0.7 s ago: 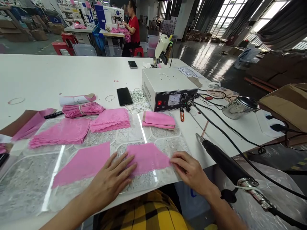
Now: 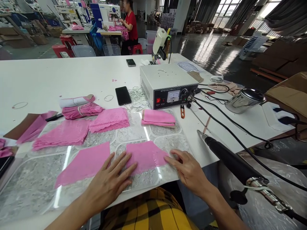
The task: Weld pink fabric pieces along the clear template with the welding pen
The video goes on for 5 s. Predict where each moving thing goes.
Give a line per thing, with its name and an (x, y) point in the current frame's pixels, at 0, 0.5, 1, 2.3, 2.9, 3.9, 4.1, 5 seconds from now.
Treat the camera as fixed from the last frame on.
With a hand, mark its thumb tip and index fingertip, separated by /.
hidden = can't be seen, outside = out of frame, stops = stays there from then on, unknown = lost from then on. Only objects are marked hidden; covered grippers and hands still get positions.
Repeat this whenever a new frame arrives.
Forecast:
black welding pen: (230, 160) (230, 160) (230, 160) hidden (260, 156) (239, 166) (239, 165) (241, 168)
left hand: (130, 178)/(138, 163) (147, 174)/(156, 160) (152, 172)/(160, 157) (142, 176)/(148, 160) (165, 184)/(166, 164) (173, 182)/(171, 160) stops
right hand: (178, 161)/(165, 157) (182, 164)/(169, 160) (183, 164)/(172, 161) unknown

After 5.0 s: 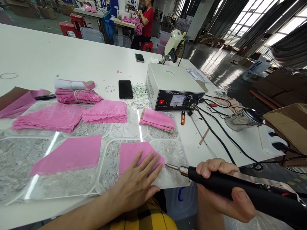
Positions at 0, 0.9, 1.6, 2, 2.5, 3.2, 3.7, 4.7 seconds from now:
black welding pen: (246, 193) (241, 190) (218, 186) (199, 193) (175, 205) (149, 208) (142, 203) (78, 198)
left hand: (161, 189)/(163, 165) (161, 189)/(164, 165) (109, 169)/(125, 162) (107, 178)/(123, 173) (107, 179)/(123, 174) (107, 178)/(122, 173) (108, 179)/(122, 174) (75, 181)/(90, 166)
right hand: (236, 190)/(220, 172) (228, 187)/(217, 172) (237, 188)/(219, 171) (214, 195)/(199, 177) (188, 198)/(176, 180) (161, 193)/(152, 177) (154, 189)/(147, 178) (115, 174)/(111, 162)

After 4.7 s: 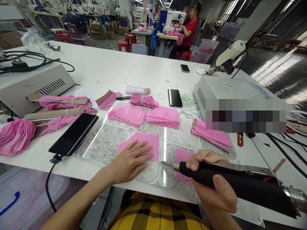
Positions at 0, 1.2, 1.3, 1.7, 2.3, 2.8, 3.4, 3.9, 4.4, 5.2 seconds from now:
black welding pen: (234, 183) (220, 173) (219, 174) (217, 172) (215, 171) (218, 170) (217, 170) (214, 170) (214, 171) (170, 155)
left hand: (145, 165)/(154, 157) (146, 167)/(153, 159) (145, 166)/(153, 159) (146, 166)/(153, 160) (147, 167)/(154, 160) (147, 167)/(154, 160) (147, 167)/(154, 160) (146, 167)/(154, 160) (122, 154)/(133, 149) (116, 152)/(121, 152)
right hand: (217, 174)/(208, 162) (208, 168)/(200, 156) (206, 168)/(199, 156) (204, 167)/(197, 155) (204, 166)/(197, 154) (205, 165)/(198, 153) (205, 165)/(197, 154) (202, 164)/(195, 155) (203, 164)/(196, 153) (158, 149)/(154, 140)

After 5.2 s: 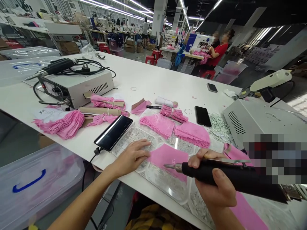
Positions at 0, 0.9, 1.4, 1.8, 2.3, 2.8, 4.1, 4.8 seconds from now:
black welding pen: (232, 178) (225, 173) (220, 172) (218, 171) (208, 170) (191, 164) (248, 166) (274, 171)
left hand: (147, 156)/(151, 157) (150, 153)/(150, 157) (146, 156)/(152, 158) (145, 159)/(150, 161) (144, 158)/(150, 161) (140, 157)/(149, 163) (150, 157)/(159, 156) (164, 160)/(171, 156)
right hand: (215, 168)/(207, 157) (209, 164)/(203, 154) (204, 164)/(197, 155) (204, 165)/(197, 155) (195, 163)/(189, 153) (179, 158)/(174, 150) (232, 156)/(227, 149) (253, 160)/(249, 154)

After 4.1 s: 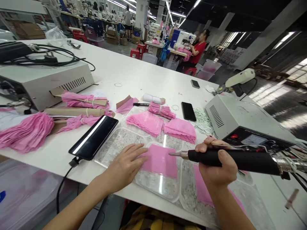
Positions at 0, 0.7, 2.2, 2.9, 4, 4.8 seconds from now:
black welding pen: (233, 160) (251, 161) (254, 166) (262, 164) (235, 151) (235, 152)
left hand: (139, 161)/(149, 158) (154, 162)/(161, 156) stops
right hand: (219, 151)/(214, 145) (235, 152)/(231, 147) (239, 165)/(227, 156) (244, 158)/(233, 151) (219, 143)/(216, 139) (215, 142)/(214, 142)

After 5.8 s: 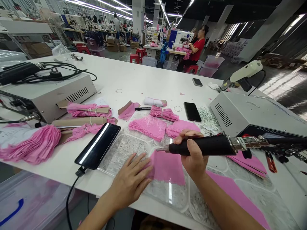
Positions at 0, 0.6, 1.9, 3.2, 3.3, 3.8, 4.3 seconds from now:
black welding pen: (204, 146) (201, 146) (194, 154) (183, 162) (191, 160) (251, 159) (234, 155)
left hand: (148, 176)/(154, 168) (149, 176)/(154, 169) (136, 189)/(145, 179) (136, 189)/(144, 180) (135, 190)/(145, 181) (161, 190)/(170, 184) (179, 200)/(183, 187)
right hand: (188, 140)/(187, 137) (184, 139)/(185, 139) (177, 148)/(177, 146) (168, 157)/(167, 154) (175, 154)/(173, 150) (232, 148)/(230, 147) (215, 145)/(216, 143)

